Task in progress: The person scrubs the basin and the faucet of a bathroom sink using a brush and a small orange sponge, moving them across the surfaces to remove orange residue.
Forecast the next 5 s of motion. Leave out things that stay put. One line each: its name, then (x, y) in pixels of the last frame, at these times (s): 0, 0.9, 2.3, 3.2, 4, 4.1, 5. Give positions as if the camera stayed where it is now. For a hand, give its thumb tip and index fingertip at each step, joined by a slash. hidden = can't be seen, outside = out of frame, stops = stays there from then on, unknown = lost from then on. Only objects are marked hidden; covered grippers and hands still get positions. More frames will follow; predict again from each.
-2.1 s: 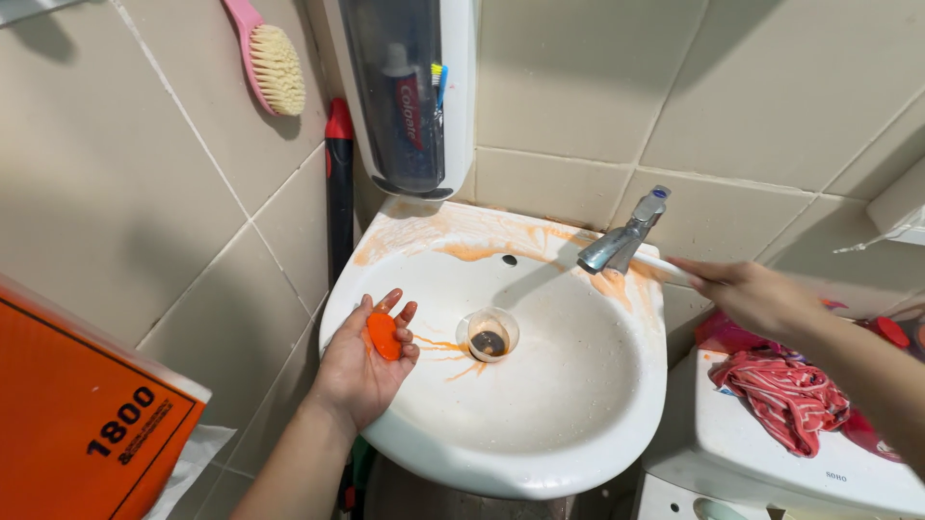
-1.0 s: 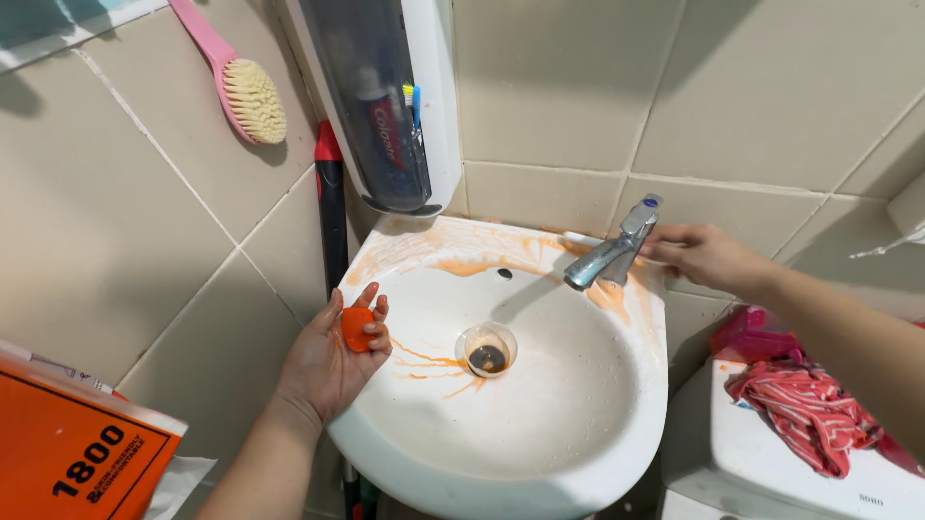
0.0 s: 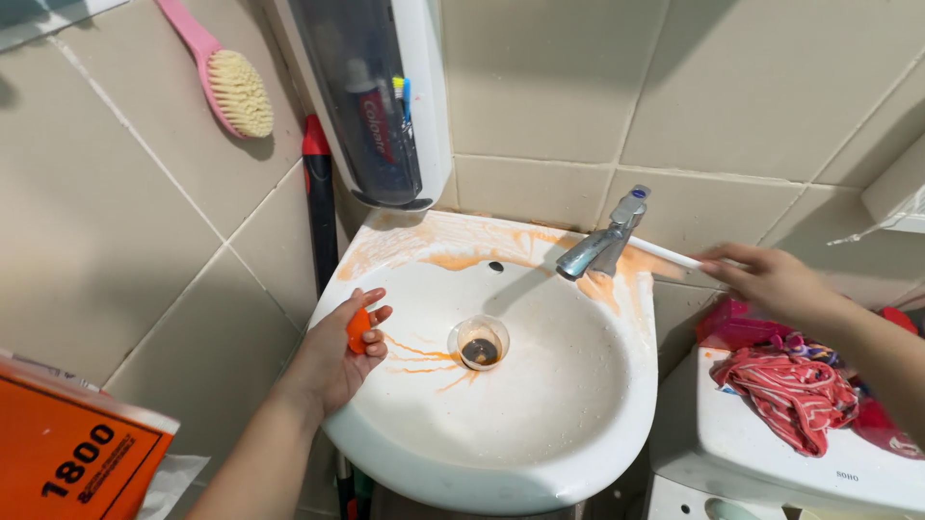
small orange sponge: (357, 331) (351, 290) stops
white scrubbing brush: (676, 259) (666, 336) (663, 328) (708, 306) (646, 253) (659, 257) (671, 260)
left hand: (358, 289)/(382, 296) (327, 251)/(365, 254) (338, 255)/(369, 259) (338, 252)/(368, 257) (330, 253)/(362, 257) (331, 252)/(363, 254) (337, 250)/(370, 254)
right hand: (701, 266)/(697, 270) (687, 383)/(682, 325) (693, 377)/(677, 319) (741, 350)/(724, 304) (679, 274)/(658, 242) (690, 283)/(667, 253) (710, 285)/(683, 254)

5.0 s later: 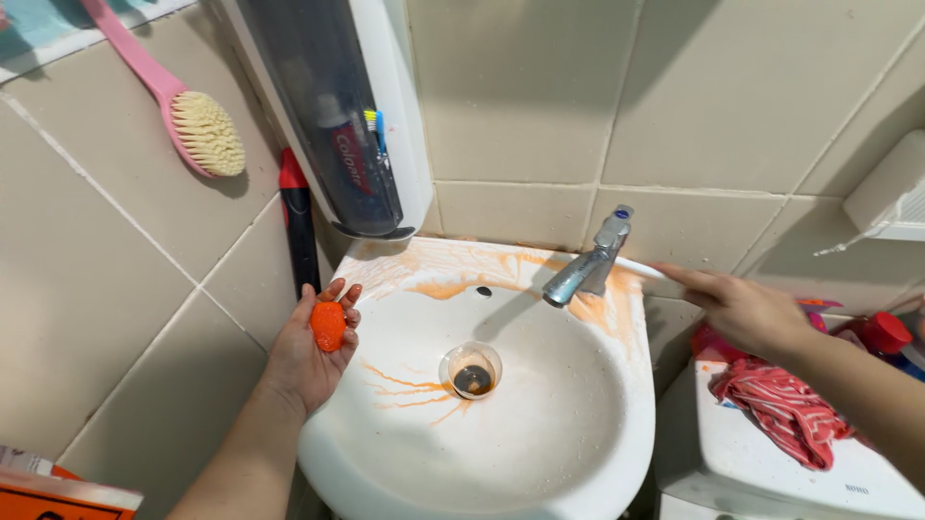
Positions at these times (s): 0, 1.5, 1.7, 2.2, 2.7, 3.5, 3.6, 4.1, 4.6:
small orange sponge: (328, 326) (333, 328) (330, 328) (334, 332) (334, 328) (356, 365) (352, 368) (362, 390) (334, 431)
white scrubbing brush: (649, 272) (662, 359) (632, 323) (588, 297) (565, 288) (377, 369) (374, 369) (372, 375) (357, 407)
clear plastic cup: (471, 371) (471, 371) (471, 371) (471, 371) (471, 371) (471, 371) (467, 370) (450, 378) (560, 391)
left hand: (306, 285)/(341, 286) (312, 288)/(345, 289) (311, 286)/(344, 287) (314, 292)/(347, 292) (311, 288)/(346, 287) (376, 345)/(398, 358) (369, 347)/(392, 356) (371, 353)/(395, 361) (336, 376)/(363, 385)
right hand: (689, 295)/(660, 265) (691, 399)/(672, 340) (663, 370)/(647, 316) (604, 319)/(587, 284) (574, 295)/(575, 287) (459, 375)/(466, 360) (468, 398)/(474, 380) (456, 405)/(463, 401) (577, 440)/(583, 420)

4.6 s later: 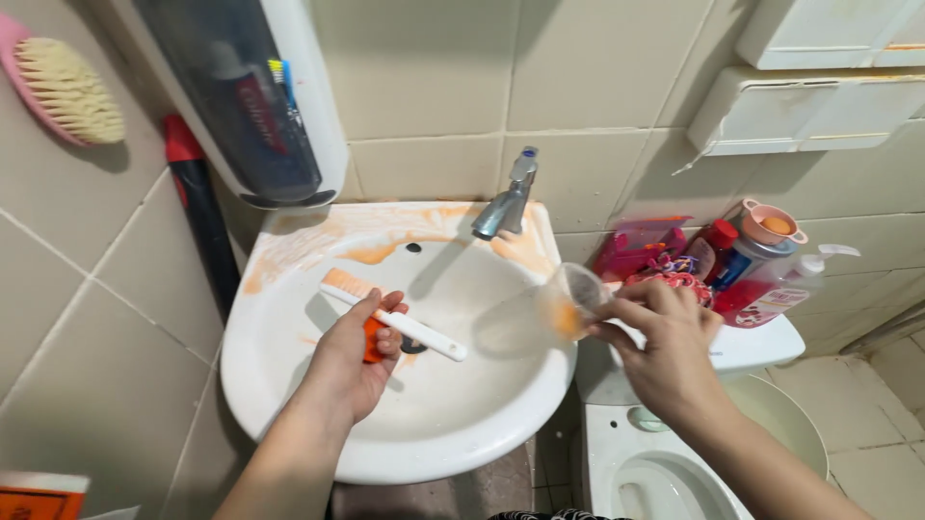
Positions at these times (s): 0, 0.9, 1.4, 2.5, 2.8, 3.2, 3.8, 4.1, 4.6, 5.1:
small orange sponge: (374, 339) (561, 346) (556, 339) (403, 316) (394, 315) stops
white scrubbing brush: (393, 319) (583, 331) (578, 325) (638, 258) (630, 262) (567, 226) (545, 220) (555, 218) (559, 224) (603, 247)
clear plastic cup: (574, 302) (834, 329) (824, 314) (813, 314) stops
left hand: (374, 291)/(398, 300) (562, 301)/(584, 309) (557, 296)/(578, 303) (389, 275)/(421, 270) (380, 275)/(408, 270) stops
right hand: (593, 335)/(597, 320) (846, 353)/(852, 346) (831, 331)/(868, 317) (667, 282)/(650, 255) (662, 290)/(652, 270) (600, 245)/(593, 232) (569, 242)/(561, 233) (572, 238)/(568, 229) (578, 243)/(577, 231) (622, 268)/(615, 245)

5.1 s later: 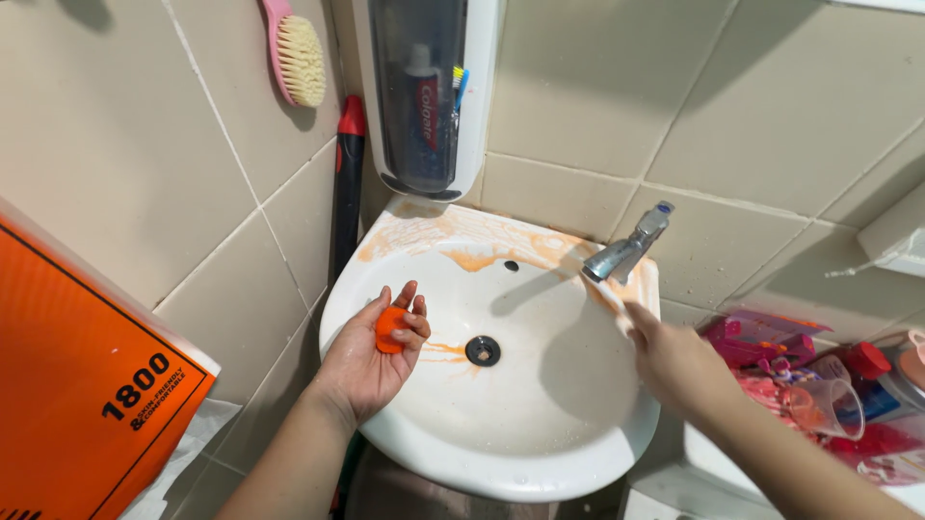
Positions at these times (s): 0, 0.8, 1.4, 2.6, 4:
small orange sponge: (390, 328) (395, 331) (392, 335) (549, 291) (454, 320)
white scrubbing brush: (617, 305) (642, 330) (665, 317) (669, 307) (664, 313)
left hand: (384, 290)/(412, 288) (392, 291)/(416, 291) (388, 297)/(414, 296) (577, 244)/(585, 271) (462, 277)/(488, 298)
right hand: (633, 331)/(629, 304) (666, 373)/(659, 336) (687, 338)/(668, 353) (670, 314)/(653, 331) (657, 325)/(648, 343)

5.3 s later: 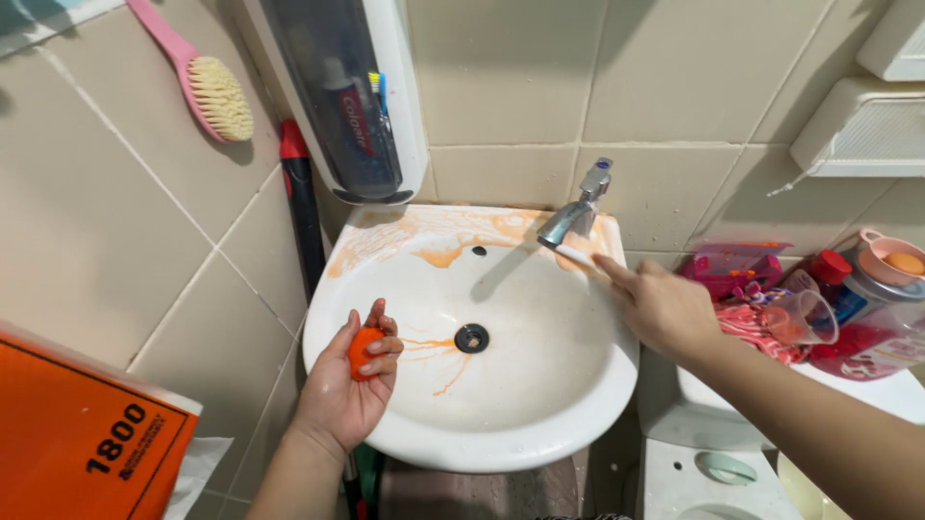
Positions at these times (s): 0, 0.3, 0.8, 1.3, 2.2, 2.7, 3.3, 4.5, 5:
white scrubbing brush: (587, 261) (600, 266) (592, 231) (562, 237) (586, 220) (579, 259) (580, 260) (568, 241) (583, 268)
right hand: (622, 275)/(596, 247) (641, 271)/(609, 239) (623, 264)/(603, 239) (591, 272)/(570, 232) (624, 273)/(591, 228) (637, 290)/(594, 246) (638, 282)/(595, 240) (608, 277)/(574, 233) (621, 304)/(587, 260)

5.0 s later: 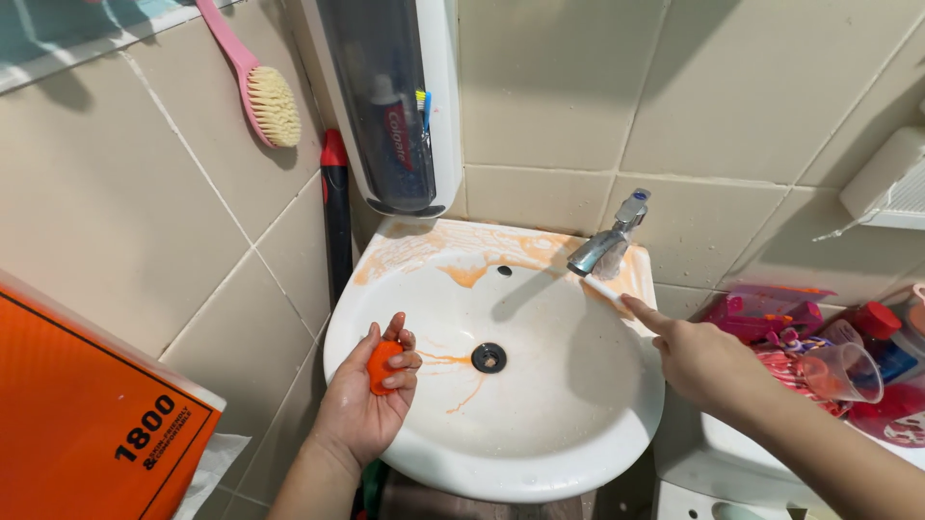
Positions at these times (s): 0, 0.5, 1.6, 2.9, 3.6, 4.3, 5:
white scrubbing brush: (614, 298) (653, 307) (661, 269) (674, 283) (663, 258) (644, 280) (649, 264)
right hand: (651, 338)/(619, 289) (697, 358)/(667, 309) (689, 293)/(669, 265) (722, 318)/(694, 281) (680, 272)/(669, 241) (643, 296)/(650, 275) (637, 284)/(641, 264)

